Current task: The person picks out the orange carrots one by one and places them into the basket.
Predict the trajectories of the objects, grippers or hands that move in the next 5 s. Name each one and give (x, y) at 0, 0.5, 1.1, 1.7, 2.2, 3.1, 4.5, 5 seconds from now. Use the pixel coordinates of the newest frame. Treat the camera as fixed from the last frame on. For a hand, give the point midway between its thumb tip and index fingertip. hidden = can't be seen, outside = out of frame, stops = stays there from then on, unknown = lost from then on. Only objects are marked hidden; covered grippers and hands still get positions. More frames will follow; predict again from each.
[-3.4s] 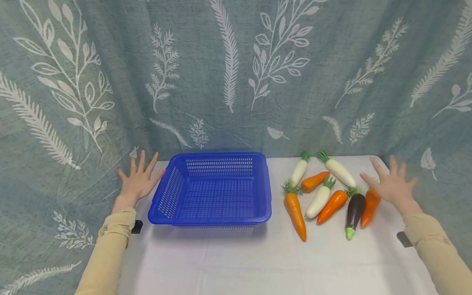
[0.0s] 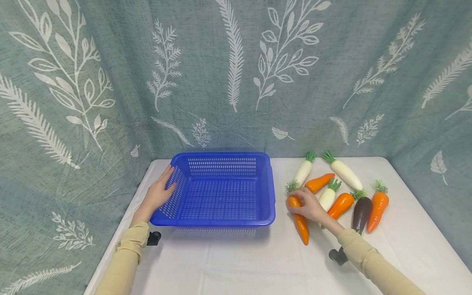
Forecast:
long orange carrot: (299, 216) (298, 217) (297, 217) (300, 217) (300, 211) (298, 197) (270, 188) (259, 188)
right hand: (278, 199) (277, 199) (277, 199) (280, 197) (283, 190) (284, 177) (264, 169) (253, 170)

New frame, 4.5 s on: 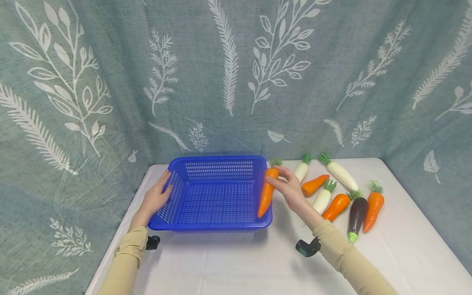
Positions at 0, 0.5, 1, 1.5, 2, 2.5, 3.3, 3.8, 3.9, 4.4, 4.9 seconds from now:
long orange carrot: (267, 190) (256, 190) (241, 192) (231, 194) (224, 198) (229, 203) (213, 204) (206, 204) stops
right hand: (260, 172) (250, 172) (237, 175) (227, 178) (219, 183) (221, 189) (213, 195) (207, 199) stops

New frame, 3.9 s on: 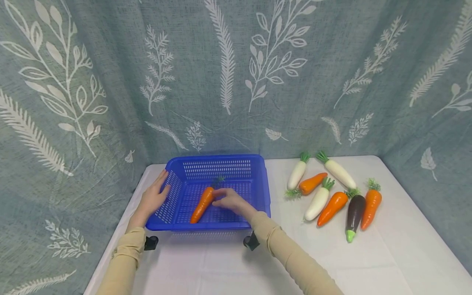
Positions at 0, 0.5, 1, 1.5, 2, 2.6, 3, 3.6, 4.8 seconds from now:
right hand: (204, 198) (205, 195) (205, 195) (207, 190) (210, 186) (216, 185) (227, 182) (253, 175) (296, 174)

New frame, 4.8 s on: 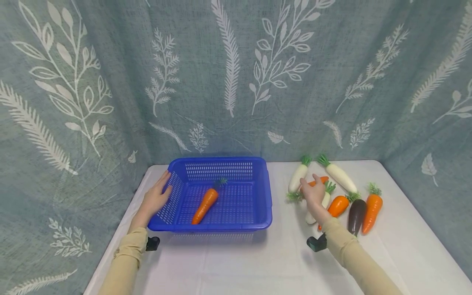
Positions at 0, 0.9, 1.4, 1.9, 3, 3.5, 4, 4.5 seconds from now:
short orange carrot: (314, 184) (313, 185) (310, 184) (310, 184) (310, 183) (310, 183) (312, 178) (312, 174)

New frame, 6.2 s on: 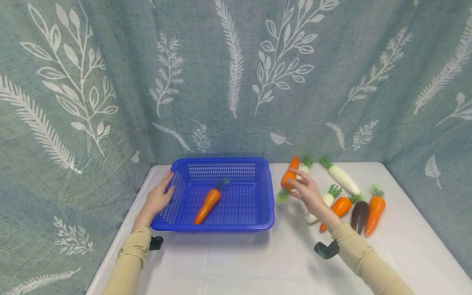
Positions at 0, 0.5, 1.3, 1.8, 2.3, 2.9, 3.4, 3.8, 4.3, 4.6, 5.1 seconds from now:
short orange carrot: (290, 175) (280, 176) (262, 177) (254, 178) (245, 180) (237, 182) (232, 185) (227, 190) (222, 196) (219, 201) (221, 201)
right hand: (278, 174) (269, 175) (253, 178) (244, 179) (235, 181) (227, 181) (221, 184) (214, 190) (209, 198) (207, 204) (209, 206)

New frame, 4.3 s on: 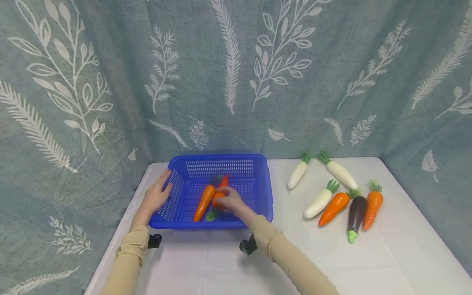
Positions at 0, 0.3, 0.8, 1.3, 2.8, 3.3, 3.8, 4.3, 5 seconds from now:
right hand: (207, 196) (205, 201) (207, 203) (204, 203) (206, 199) (206, 196) (206, 194) (206, 192) (219, 190)

